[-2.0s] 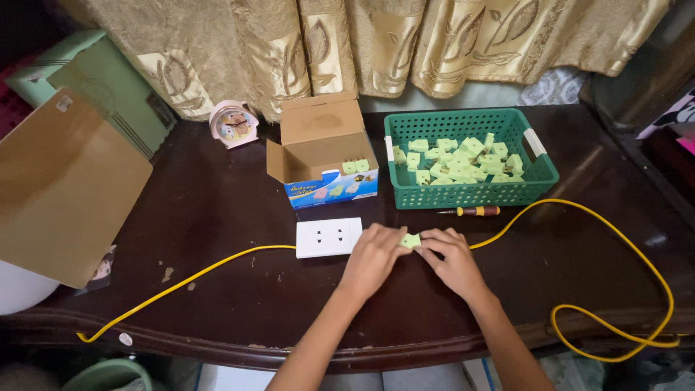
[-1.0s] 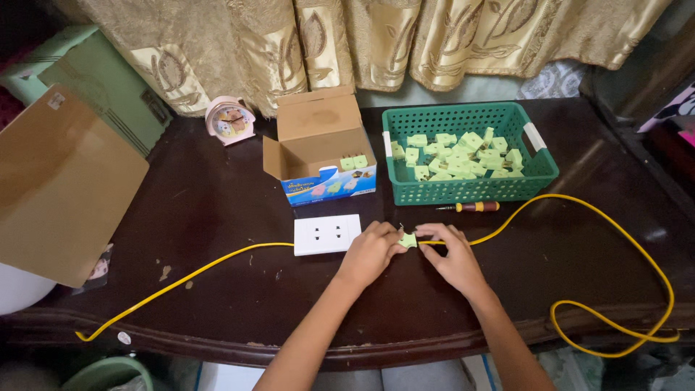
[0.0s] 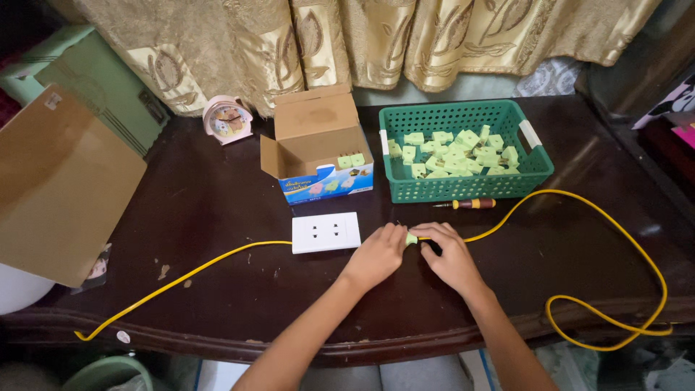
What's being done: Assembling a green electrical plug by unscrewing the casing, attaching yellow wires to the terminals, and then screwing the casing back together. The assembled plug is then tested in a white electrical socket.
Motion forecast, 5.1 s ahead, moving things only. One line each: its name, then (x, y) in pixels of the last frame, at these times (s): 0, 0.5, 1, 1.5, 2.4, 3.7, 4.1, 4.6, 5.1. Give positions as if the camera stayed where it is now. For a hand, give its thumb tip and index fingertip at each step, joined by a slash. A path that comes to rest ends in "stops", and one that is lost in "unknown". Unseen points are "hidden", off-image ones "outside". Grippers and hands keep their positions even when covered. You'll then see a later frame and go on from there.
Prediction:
light green electrical plug: (410, 239) (413, 237) (429, 222) (430, 221) (429, 218) (406, 213) (391, 212) (388, 212) (400, 213)
left hand: (402, 243)/(402, 237) (399, 234)/(400, 235) (398, 228)/(392, 217) (401, 224)/(394, 228) (421, 224)/(413, 228) (401, 225)/(405, 212) (396, 218)/(393, 214) (393, 218)/(388, 215) (397, 215)/(403, 214)
right hand: (423, 244)/(409, 235) (415, 242)/(410, 232) (430, 231)/(441, 227) (433, 231)/(440, 227) (431, 227)/(433, 225) (407, 233)/(405, 209) (418, 220)/(416, 210) (403, 220)/(403, 218) (406, 211)/(403, 209)

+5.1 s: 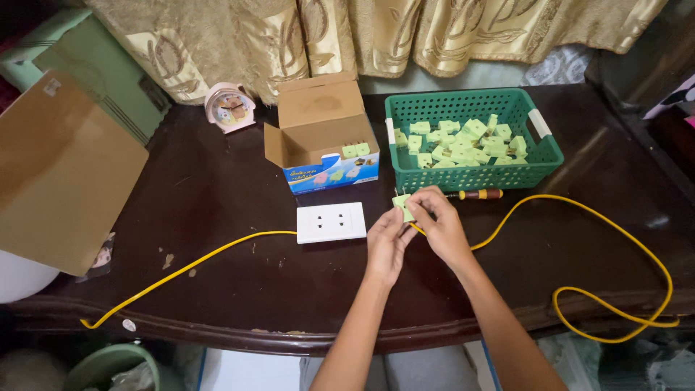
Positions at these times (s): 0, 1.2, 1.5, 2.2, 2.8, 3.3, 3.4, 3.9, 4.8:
red and yellow screwdriver: (476, 194) (434, 218) (429, 220) (435, 228) (434, 230) stops
left hand: (401, 208)/(407, 207) (395, 209)/(398, 207) (396, 210)/(398, 207) (406, 214)/(404, 207) (410, 214)/(406, 208) (412, 217)/(409, 211) stops
right hand: (411, 204)/(408, 202) (430, 227)/(437, 215) (425, 228)/(431, 217) (425, 234)/(432, 223) (423, 231)/(434, 226) (423, 234)/(435, 221) (424, 234)/(436, 227) (419, 232)/(433, 215) (424, 235)/(434, 219)

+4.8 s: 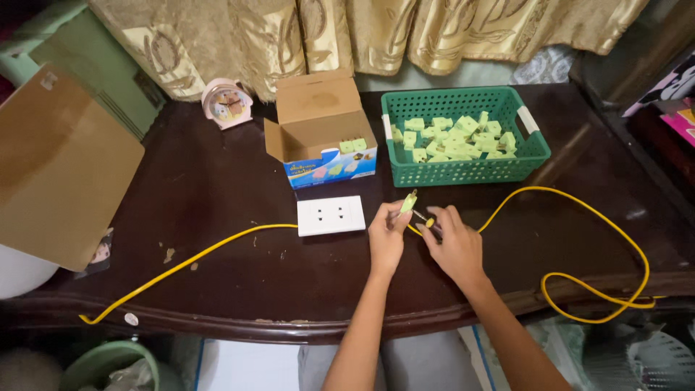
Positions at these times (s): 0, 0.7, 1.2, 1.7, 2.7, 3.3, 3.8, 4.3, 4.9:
light green electrical plug: (408, 203) (409, 205) (409, 205) (410, 207) (399, 203) (393, 205) (361, 205) (349, 204) (347, 204)
looped yellow cable: (616, 228) (617, 230) (617, 230) (619, 230) (615, 229) (617, 232) (601, 225) (573, 231) (567, 234)
red and yellow screwdriver: (432, 224) (434, 225) (432, 221) (435, 227) (430, 201) (439, 202) stops
left hand: (410, 211)/(406, 204) (410, 213)/(407, 206) (410, 213)/(408, 206) (409, 213)/(407, 207) (404, 209)/(398, 197) (405, 214)/(384, 190) (355, 233)/(307, 184) (351, 233)/(304, 195) (351, 236)/(303, 197)
right hand: (419, 226)/(429, 210) (420, 228)/(433, 213) (426, 219)/(430, 214) (423, 229)/(432, 225) (417, 208)/(429, 195) (409, 233)/(393, 234) (358, 209)/(360, 196) (340, 215)/(348, 209) (339, 212)/(345, 210)

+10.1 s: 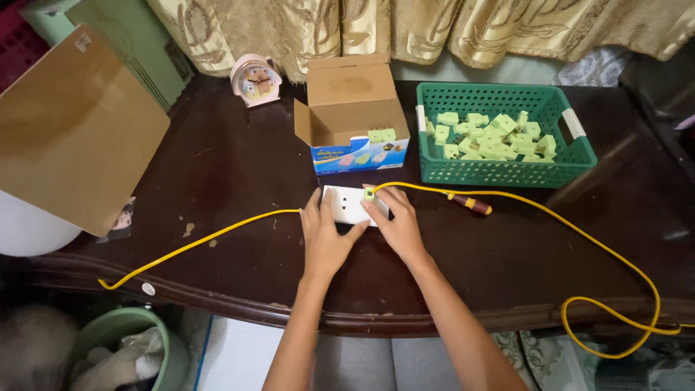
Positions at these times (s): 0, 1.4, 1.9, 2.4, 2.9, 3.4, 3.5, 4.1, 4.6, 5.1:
light green electrical plug: (369, 193) (369, 192) (382, 186) (371, 191) stops
left hand: (366, 226)/(329, 192) (373, 221)/(327, 184) stops
right hand: (362, 202)/(366, 193) (360, 194)/(363, 189) (375, 189)/(372, 181) (361, 197)/(366, 192) stops

